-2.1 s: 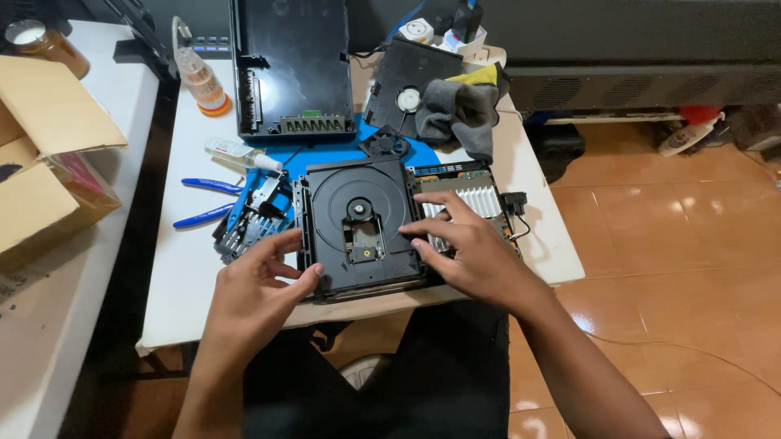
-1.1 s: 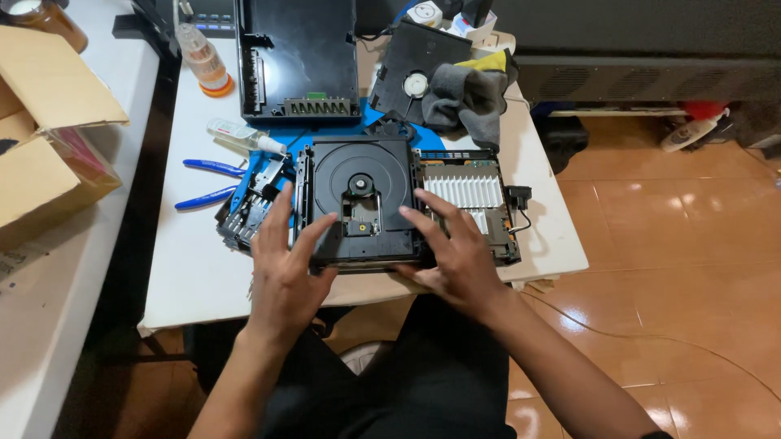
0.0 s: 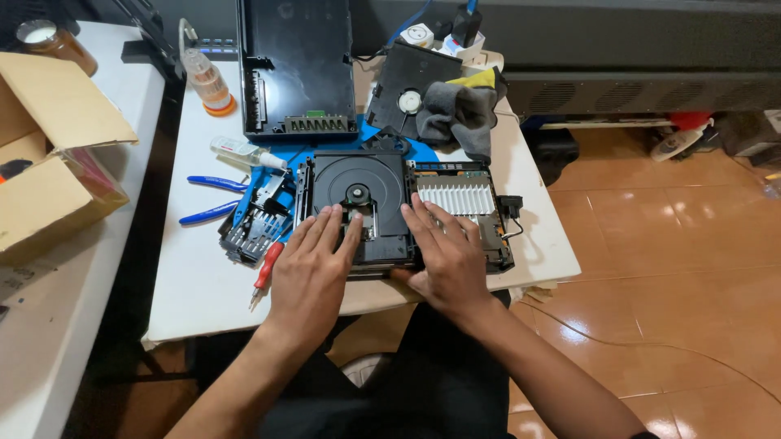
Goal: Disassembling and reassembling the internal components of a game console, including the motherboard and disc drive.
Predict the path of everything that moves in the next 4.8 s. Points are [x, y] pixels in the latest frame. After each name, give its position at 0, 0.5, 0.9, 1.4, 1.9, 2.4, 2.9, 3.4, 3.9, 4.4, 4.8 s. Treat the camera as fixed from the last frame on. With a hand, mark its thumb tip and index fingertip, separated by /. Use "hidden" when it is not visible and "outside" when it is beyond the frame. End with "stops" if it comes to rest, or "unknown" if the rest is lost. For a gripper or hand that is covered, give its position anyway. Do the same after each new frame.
black plastic vent grille panel: [256, 217] [256, 217] [256, 217] [256, 217] [256, 217] [256, 217] [256, 217] [255, 221] [233, 220] [425, 223] [475, 240]
left hand: [338, 250]/[361, 216] [337, 243]/[357, 214] [334, 244]/[360, 216] [334, 248]/[362, 221] [332, 246]/[366, 217] [340, 239]/[364, 217] [360, 273]/[363, 233] [247, 265]/[247, 253] [163, 236]/[164, 226] [337, 215]/[354, 202] [460, 270]/[465, 253]
right hand: [389, 265]/[403, 206] [396, 276]/[401, 195] [411, 173]/[407, 165] [411, 170]/[401, 158] [427, 159]/[418, 158] [449, 155]/[443, 145] [404, 185]/[392, 175] [406, 223]/[400, 206] [410, 225]/[402, 205] [490, 210]/[484, 193] [534, 242]/[536, 232]

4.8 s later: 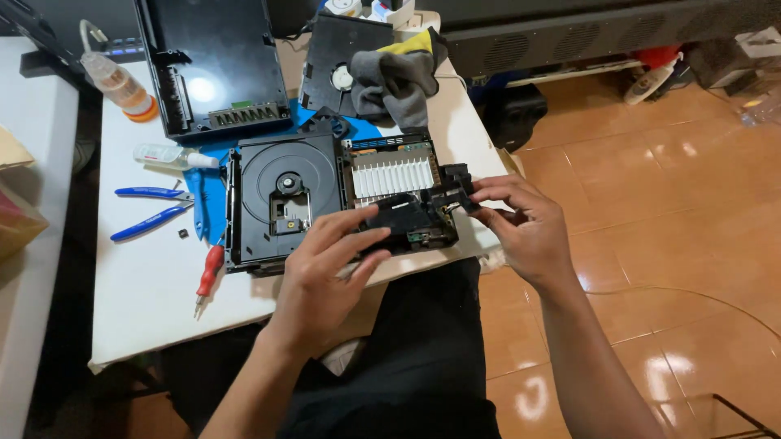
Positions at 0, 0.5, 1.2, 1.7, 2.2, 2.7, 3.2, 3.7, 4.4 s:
black plastic vent grille panel: [412, 215] [407, 237] [405, 236] [406, 237] [438, 231] [440, 231] [403, 240] stops
left hand: [388, 250]/[389, 231] [367, 242]/[376, 240] [363, 245]/[370, 243] [385, 254]/[390, 237] [439, 251]/[453, 222] [423, 258]/[455, 211] [363, 263]/[370, 232] [364, 257]/[377, 232] [348, 266]/[388, 239]
right hand: [473, 208]/[475, 197] [459, 229]/[460, 225] [451, 234]/[455, 233] [463, 221]/[461, 242] [474, 228]/[460, 209] [467, 235]/[461, 207] [441, 251]/[436, 215] [442, 245]/[442, 214] [447, 247]/[444, 214]

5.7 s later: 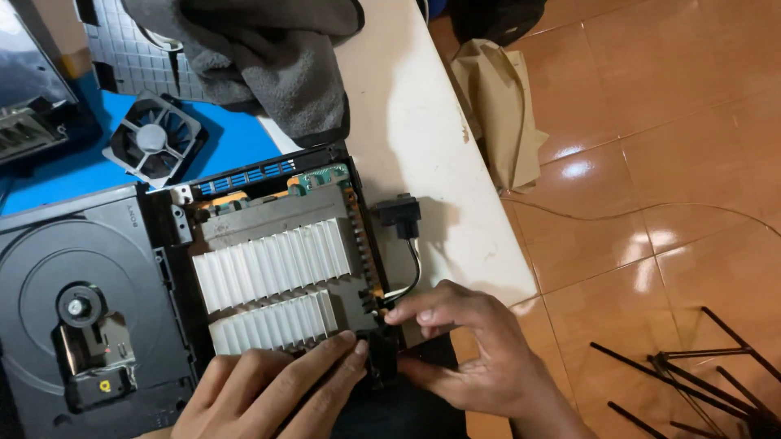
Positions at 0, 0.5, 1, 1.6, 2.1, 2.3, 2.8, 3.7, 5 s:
open game console chassis with disc drive and heatsink: [183, 311] [180, 328] [183, 326] [185, 330] [188, 338] [181, 350] [159, 366] [143, 357] [125, 382]
black plastic vent grille panel: [372, 361] [374, 379] [375, 381] [378, 375] [377, 376] [381, 378] [377, 435] outside outside
left hand: [341, 369]/[364, 337] [372, 404]/[380, 344] [375, 416]/[374, 362] [362, 402]/[375, 351] [367, 392]/[377, 361] [369, 395]/[379, 371] outside/[372, 427] outside outside
right hand: [396, 361]/[422, 320] [402, 377]/[452, 333] [400, 374]/[412, 349] [398, 371]/[406, 350] [399, 363]/[393, 326] [399, 378]/[394, 338] [404, 358]/[385, 335] [385, 365]/[389, 338] [390, 349]/[387, 339]

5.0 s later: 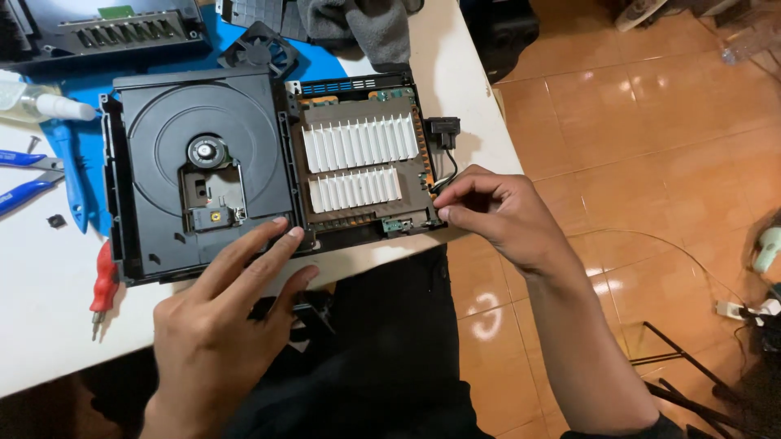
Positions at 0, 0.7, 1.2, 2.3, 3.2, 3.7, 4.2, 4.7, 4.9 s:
open game console chassis with disc drive and heatsink: [275, 171] [274, 177] [277, 172] [233, 171] [239, 147] [240, 162] [263, 195] stops
black plastic vent grille panel: [305, 317] [322, 282] [258, 328] [80, 343] [81, 325] [105, 349] [198, 349] [183, 335] [180, 337]
left hand: [306, 266]/[298, 232] [310, 237]/[307, 237] [249, 284]/[200, 249] [83, 261]/[10, 217] [60, 244]/[12, 193] [86, 279]/[27, 234] [182, 303]/[116, 312] [161, 295]/[130, 303] [159, 291]/[126, 302]
right hand: [440, 213]/[438, 205] [437, 209]/[437, 200] [429, 239]/[426, 182] [416, 263]/[457, 195] [430, 231]/[475, 164] [414, 263]/[445, 204] [423, 260]/[436, 233] [428, 253]/[434, 228] [427, 252]/[430, 246]

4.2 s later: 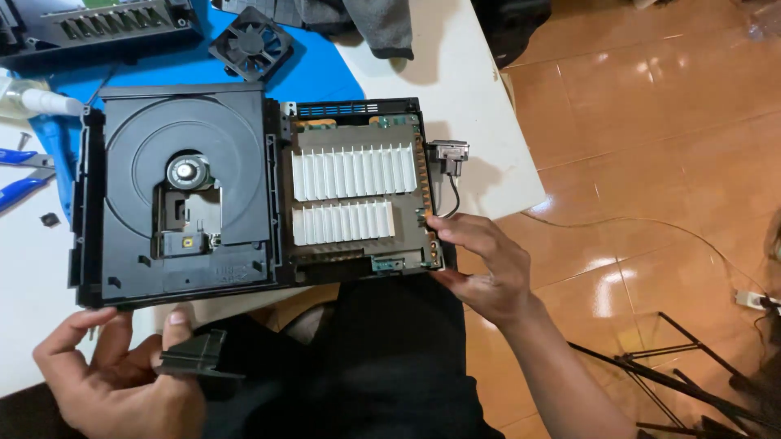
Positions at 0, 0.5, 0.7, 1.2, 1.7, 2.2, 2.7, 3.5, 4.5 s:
open game console chassis with disc drive and heatsink: [259, 198] [266, 191] [262, 191] [263, 188] [264, 192] [260, 186] [264, 186] [268, 194] [274, 196]
black plastic vent grille panel: [198, 357] [183, 342] [181, 343] [131, 337] [148, 312] [141, 308] [288, 323] [422, 282] [422, 284]
left hand: [180, 310]/[111, 322] [159, 301]/[127, 311] [158, 297]/[124, 309] [103, 285]/[77, 255] [126, 279]/[95, 241] [127, 270]/[90, 241] [285, 264]/[268, 249] [424, 259]/[428, 242] [410, 254]/[437, 237]
right hand: [428, 261]/[442, 234] [434, 255]/[440, 228] [433, 253]/[435, 247] [420, 245]/[424, 158] [384, 245]/[366, 148] [380, 232]/[364, 137] [396, 208]/[389, 110] [389, 187]/[385, 90] [429, 260]/[441, 234]

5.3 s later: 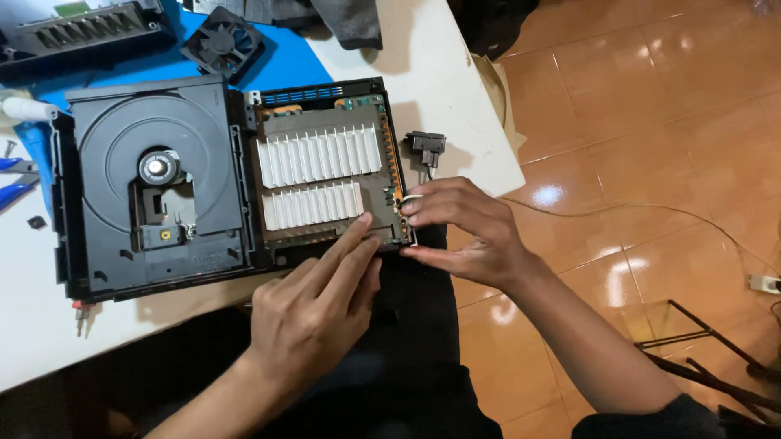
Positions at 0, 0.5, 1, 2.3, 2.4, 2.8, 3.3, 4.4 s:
open game console chassis with disc drive and heatsink: [234, 188] [228, 187] [223, 184] [226, 194] [229, 197] [226, 207] [216, 191] [243, 211]
black plastic vent grille panel: [381, 320] [340, 335] [322, 344] [183, 376] [175, 384] outside [108, 423] [174, 375]
left hand: [373, 254]/[374, 239] [328, 285]/[330, 268] [314, 298]/[316, 277] [161, 332]/[59, 301] [153, 337]/[61, 311] [86, 365]/outside [81, 346]/[15, 319] [132, 323]/[43, 348]
right hand: [400, 252]/[412, 224] [394, 238]/[406, 222] [394, 246]/[410, 240] [394, 258]/[412, 244] [396, 253]/[418, 237] [436, 207]/[470, 139] [429, 216]/[465, 124] [432, 243]/[469, 178]

